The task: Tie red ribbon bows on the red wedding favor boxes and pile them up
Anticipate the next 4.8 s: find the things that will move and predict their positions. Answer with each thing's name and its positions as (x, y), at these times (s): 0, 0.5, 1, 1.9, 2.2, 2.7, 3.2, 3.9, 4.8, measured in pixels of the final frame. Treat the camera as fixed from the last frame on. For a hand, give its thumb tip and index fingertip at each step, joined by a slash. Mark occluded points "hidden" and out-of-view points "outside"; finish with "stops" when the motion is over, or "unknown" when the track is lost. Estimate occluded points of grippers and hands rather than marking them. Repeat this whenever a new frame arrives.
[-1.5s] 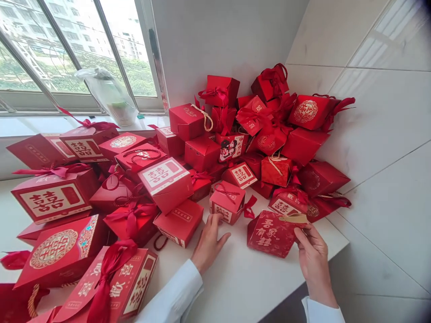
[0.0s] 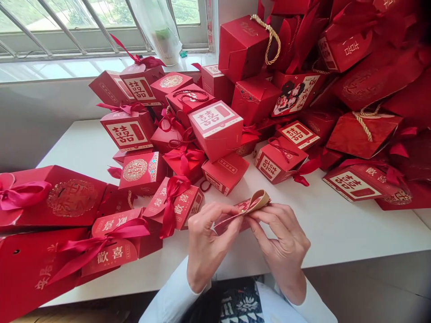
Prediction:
red floral favor box with gold loop handle: (237, 216) (239, 217) (238, 217) (249, 216) (236, 225) (242, 222) (237, 224) (245, 225) (288, 236)
left hand: (239, 215)/(241, 215) (243, 219)/(243, 221) (247, 225)/(250, 217) (241, 224)/(248, 227) (239, 219)/(241, 230) (240, 223)/(240, 223) (242, 223)/(242, 225) (256, 257)/(253, 226) (296, 247)/(301, 237)
right hand: (254, 215)/(249, 216) (255, 218)/(253, 220) (258, 217)/(263, 213) (274, 238)/(263, 246) (248, 217)/(234, 226) (248, 227)/(246, 189) (247, 218)/(243, 222) (266, 214)/(256, 220) (296, 193)/(290, 198)

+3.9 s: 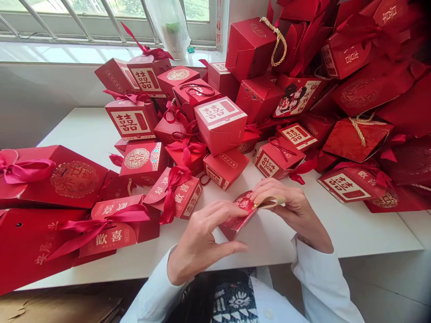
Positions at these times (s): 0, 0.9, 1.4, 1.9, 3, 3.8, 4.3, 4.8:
red floral favor box with gold loop handle: (242, 214) (282, 224) (289, 230) (285, 211) (286, 205) (273, 203) (274, 209) (284, 235)
left hand: (251, 243)/(250, 215) (290, 233)/(294, 224) (266, 212)/(254, 192) (268, 215)/(256, 208) (270, 225)/(261, 201) (259, 209)/(252, 194) (252, 213)/(251, 203) (251, 225)/(260, 213)
right hand: (263, 204)/(254, 208) (292, 187)/(286, 191) (285, 172)/(279, 163) (306, 176)/(289, 162) (305, 207)/(304, 194) (277, 209)/(288, 185) (275, 217)/(278, 196) (277, 227)/(283, 204)

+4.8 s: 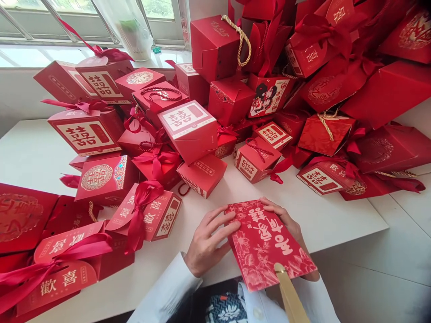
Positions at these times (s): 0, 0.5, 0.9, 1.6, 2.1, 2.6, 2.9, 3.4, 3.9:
red floral favor box with gold loop handle: (267, 242) (275, 231) (270, 225) (249, 199) (250, 201) (246, 209) (250, 214) (254, 229) (224, 252)
left hand: (234, 237)/(241, 224) (242, 230)/(239, 210) (238, 217)/(240, 211) (244, 218)/(234, 200) (242, 211)/(237, 201) (237, 213)/(233, 208) (243, 228)/(236, 210) (236, 246)/(236, 228) (207, 283)/(217, 269)
right hand: (261, 233)/(265, 209) (278, 229)/(269, 211) (273, 235)/(271, 213) (267, 217)/(265, 197) (274, 211)/(262, 194) (266, 219)/(258, 198) (266, 232)/(263, 206) (255, 242)/(252, 211) (228, 266)/(221, 238)

